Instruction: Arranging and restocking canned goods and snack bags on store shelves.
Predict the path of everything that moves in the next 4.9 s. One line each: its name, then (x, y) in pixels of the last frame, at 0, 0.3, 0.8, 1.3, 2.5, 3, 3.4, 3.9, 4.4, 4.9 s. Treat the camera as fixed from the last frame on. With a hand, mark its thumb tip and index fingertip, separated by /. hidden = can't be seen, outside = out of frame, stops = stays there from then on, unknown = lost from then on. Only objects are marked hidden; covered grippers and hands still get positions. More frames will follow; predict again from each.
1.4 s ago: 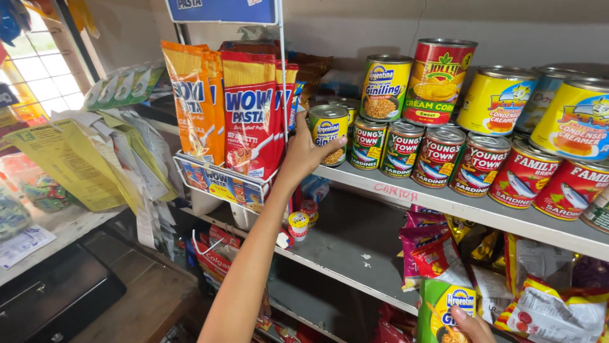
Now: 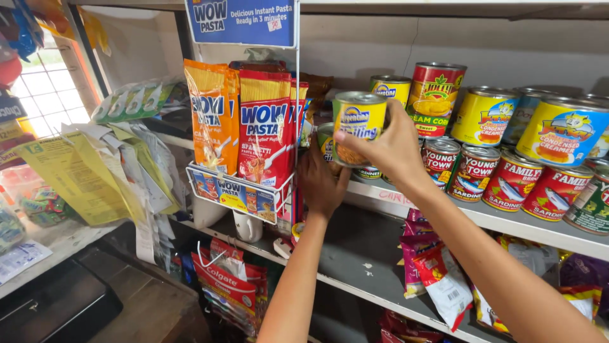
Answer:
yellow-green Argentina Giniling can: (329, 146) (333, 149) (335, 152) (336, 152) (331, 151) (330, 152) (331, 152) (331, 150) (333, 147) (337, 155)
yellow-green Argentina Giniling can: (359, 129) (339, 96) (334, 101) (335, 103) (349, 101) stops
right hand: (340, 134)/(365, 109) (315, 104)/(356, 66) (317, 105)/(348, 72) (319, 104)/(349, 65) (330, 99)/(356, 72) (331, 98)/(355, 73) (332, 102)/(359, 71) (335, 99)/(357, 57) (350, 112)/(355, 98) (437, 228)/(436, 209)

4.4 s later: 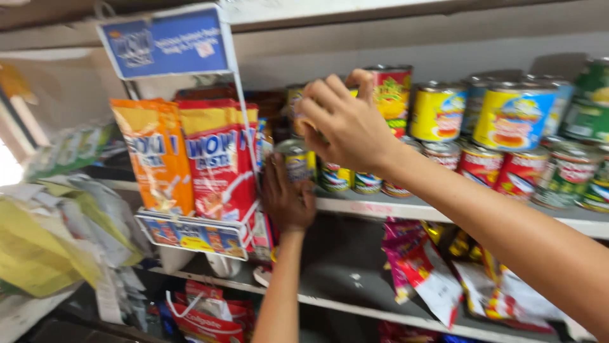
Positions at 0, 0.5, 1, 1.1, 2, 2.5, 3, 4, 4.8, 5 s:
yellow-green Argentina Giniling can: (296, 163) (290, 167) (285, 176) stops
left hand: (307, 180)/(275, 155) (317, 186)/(279, 155) (381, 228)/(372, 194) (398, 235)/(391, 200) outside outside outside outside outside outside
right hand: (305, 126)/(307, 111) (414, 227)/(409, 209) (408, 229)/(417, 189) (411, 231)/(416, 189) outside outside outside outside outside outside

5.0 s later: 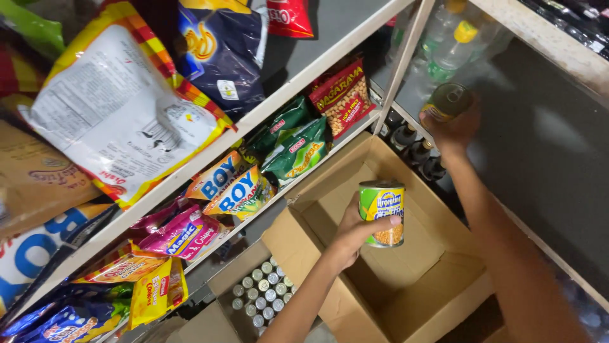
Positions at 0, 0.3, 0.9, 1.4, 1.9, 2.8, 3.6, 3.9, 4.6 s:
yellow-green Argentina Giniling can: (382, 214) (369, 213) (358, 296) hidden hidden hidden hidden hidden hidden
yellow-green Argentina Giniling can: (446, 105) (455, 110) (463, 278) outside hidden hidden hidden hidden hidden
left hand: (397, 221)/(386, 194) (383, 216)/(372, 189) (380, 314)/(372, 250) unknown
right hand: (421, 114)/(462, 93) (429, 114)/(468, 99) (465, 283)/(465, 228) outside unknown

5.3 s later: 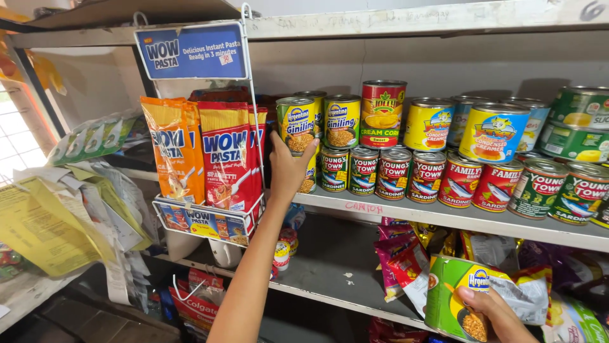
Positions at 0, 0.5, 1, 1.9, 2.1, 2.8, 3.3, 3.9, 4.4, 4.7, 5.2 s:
yellow-green Argentina Giniling can: (459, 298) (469, 306) (490, 296) (605, 146) (577, 132) (555, 131) (547, 127) (527, 127) stops
left hand: (317, 142)/(281, 129) (308, 148)/(271, 131) (397, 190)/(392, 169) (529, 199)/(536, 176) (530, 200)/(549, 170) (531, 194)/(540, 162) (531, 191)/(538, 156) (531, 192)/(542, 159) (514, 240)/(530, 207) (513, 239)/(513, 209) (542, 254)/(537, 210)
right hand: (467, 288)/(452, 279) (479, 295)/(460, 283) (515, 287)/(485, 273) outside (576, 127)/(599, 115) (545, 148)/(602, 110) (535, 142)/(590, 109) (556, 159)/(603, 136) (536, 234)/(541, 209) (524, 234)/(535, 208) outside

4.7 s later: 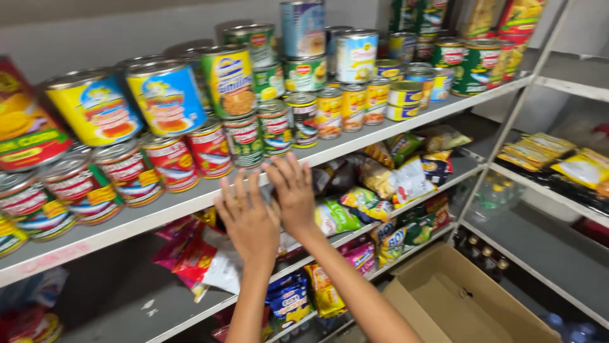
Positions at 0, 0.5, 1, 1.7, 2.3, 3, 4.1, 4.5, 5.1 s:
green Magic Chips snack bag: (403, 146) (403, 146) (403, 146) (403, 146) (403, 146) (403, 146) (412, 137) (412, 136) (464, 154)
left hand: (266, 199)/(252, 173) (286, 204)/(264, 170) (512, 226)/(499, 198) outside (497, 255)/(491, 240) (388, 210)/(385, 202) (364, 191)/(357, 182) (365, 188)/(358, 182) (392, 193)/(380, 190)
right hand: (273, 188)/(267, 165) (365, 195)/(358, 161) (584, 228)/(585, 206) outside (568, 255)/(559, 232) (435, 221)/(431, 200) (404, 154)/(401, 134) (407, 152)/(407, 132) (470, 150)/(469, 147)

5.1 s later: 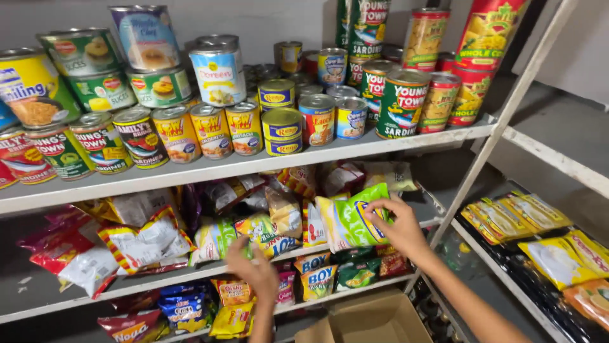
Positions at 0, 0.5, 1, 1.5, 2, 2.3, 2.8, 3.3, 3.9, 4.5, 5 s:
green Magic Chips snack bag: (354, 219) (411, 255) (513, 269) outside outside outside outside outside outside outside outside
left hand: (256, 245)/(245, 236) (377, 239)/(390, 238) (442, 237)/(472, 241) (597, 245)/outside outside outside outside outside outside outside outside
right hand: (367, 215)/(369, 211) (442, 237)/(436, 234) (586, 288)/(572, 272) outside outside outside outside outside outside outside outside

